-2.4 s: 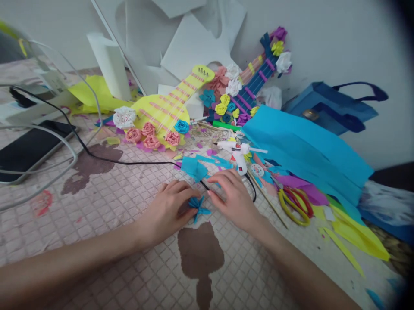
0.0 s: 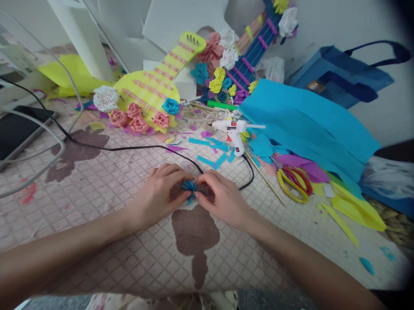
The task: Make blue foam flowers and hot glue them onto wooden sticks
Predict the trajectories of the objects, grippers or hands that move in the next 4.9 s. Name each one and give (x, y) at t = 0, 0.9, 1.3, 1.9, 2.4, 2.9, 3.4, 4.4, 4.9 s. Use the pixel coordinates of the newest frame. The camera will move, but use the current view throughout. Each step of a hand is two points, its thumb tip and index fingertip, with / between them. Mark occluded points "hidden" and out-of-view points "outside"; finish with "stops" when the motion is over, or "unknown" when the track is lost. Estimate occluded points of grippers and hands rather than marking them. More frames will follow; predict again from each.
left hand: (195, 192)/(201, 184) (194, 191)/(200, 183) (193, 191)/(201, 183) (195, 193)/(201, 183) (195, 193)/(201, 185) (194, 195)/(199, 198) (197, 194)/(199, 200) (197, 193)/(199, 198) (197, 193)/(201, 196)
right hand: (206, 195)/(205, 190) (206, 200)/(201, 198) (205, 199)/(201, 199) (206, 200)/(201, 201) (206, 201)/(202, 201) (207, 201)/(202, 201) (208, 202)/(203, 200) (215, 196)/(209, 197) (209, 197)/(204, 194)

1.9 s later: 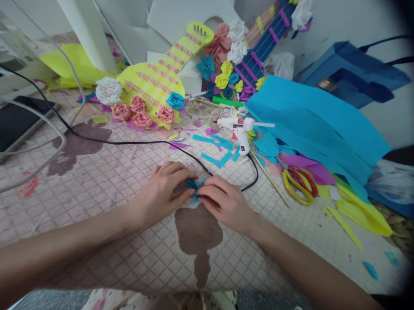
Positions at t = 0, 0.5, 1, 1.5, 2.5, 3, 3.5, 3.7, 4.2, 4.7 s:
long wooden stick: (270, 180) (270, 180) (270, 180) (270, 180) (270, 180) (270, 180) (270, 180) (270, 180) (271, 178) (279, 169)
left hand: (198, 191)/(205, 181) (199, 191)/(205, 182) (198, 193)/(203, 196) (201, 192)/(203, 198) (201, 191)/(203, 196) (201, 191)/(205, 194) (205, 197)/(197, 188) (212, 213)/(194, 207) (197, 194)/(198, 198) (193, 177)/(197, 179)
right hand: (210, 199)/(205, 199) (209, 200)/(205, 199) (210, 200)/(206, 199) (212, 200)/(207, 199) (219, 195)/(214, 196) (213, 196)/(207, 192) (236, 182)/(231, 183) (246, 174)/(243, 178) (277, 165)/(277, 167) (283, 168)/(281, 168)

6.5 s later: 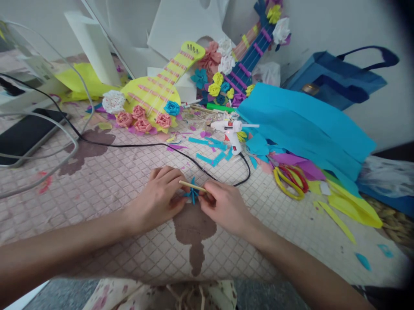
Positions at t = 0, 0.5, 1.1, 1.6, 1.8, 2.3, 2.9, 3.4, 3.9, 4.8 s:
long wooden stick: (213, 193) (213, 193) (213, 193) (215, 192) (217, 192) (218, 188) (221, 187) (225, 182) (224, 187) (220, 195)
left hand: (191, 196)/(194, 194) (195, 195)/(200, 195) (187, 169)/(184, 172) (156, 129)/(150, 141) (147, 127)/(136, 135) (181, 166)/(174, 165) (190, 196)/(187, 198) (196, 201)/(191, 196) (197, 204)/(192, 200) (201, 188)/(205, 191)
right hand: (211, 199)/(216, 204) (211, 197)/(218, 203) (211, 198)/(217, 204) (214, 198)/(214, 204) (214, 196)/(216, 202) (210, 192)/(212, 188) (222, 189)/(215, 189) (228, 184)/(224, 184) (217, 194)/(219, 189) (213, 197)/(216, 201)

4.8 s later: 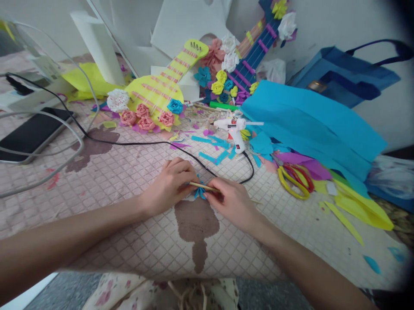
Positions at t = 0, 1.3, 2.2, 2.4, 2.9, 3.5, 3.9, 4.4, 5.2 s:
left hand: (204, 186)/(208, 189) (205, 194)/(205, 189) (206, 186)/(207, 187) (207, 190)/(207, 192) (206, 186)/(205, 191) (178, 145)/(171, 147) (164, 139)/(156, 149) (172, 148)/(172, 147) (212, 201)/(204, 192)

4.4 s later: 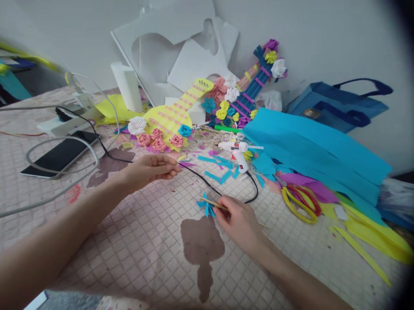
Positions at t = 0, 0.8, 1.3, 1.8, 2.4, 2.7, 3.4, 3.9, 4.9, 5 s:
left hand: (184, 169)/(183, 167) (218, 220)/(211, 211) (205, 211)/(210, 210) (210, 216)/(216, 210) (212, 216)/(215, 215) (209, 214)/(213, 215) (214, 216)/(215, 211) (213, 213)/(215, 211) (198, 206)/(208, 208) (200, 206)/(208, 207)
right hand: (226, 210)/(228, 216) (224, 211)/(224, 215) (223, 214)/(224, 212) (226, 217)/(224, 219) (225, 216)/(224, 219) (223, 221)/(218, 221) (222, 215)/(221, 217) (222, 213)/(222, 214) (218, 215)/(218, 212) (220, 213)/(219, 212)

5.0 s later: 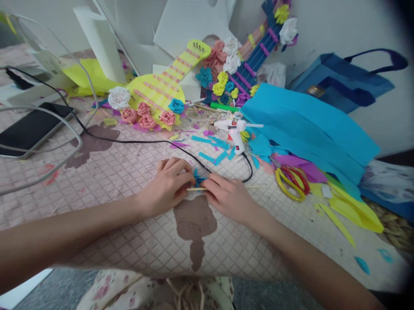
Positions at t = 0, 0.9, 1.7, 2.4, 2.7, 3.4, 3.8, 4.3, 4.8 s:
left hand: (192, 187)/(200, 188) (201, 185)/(204, 187) (198, 185)/(200, 188) (203, 187)/(203, 186) stops

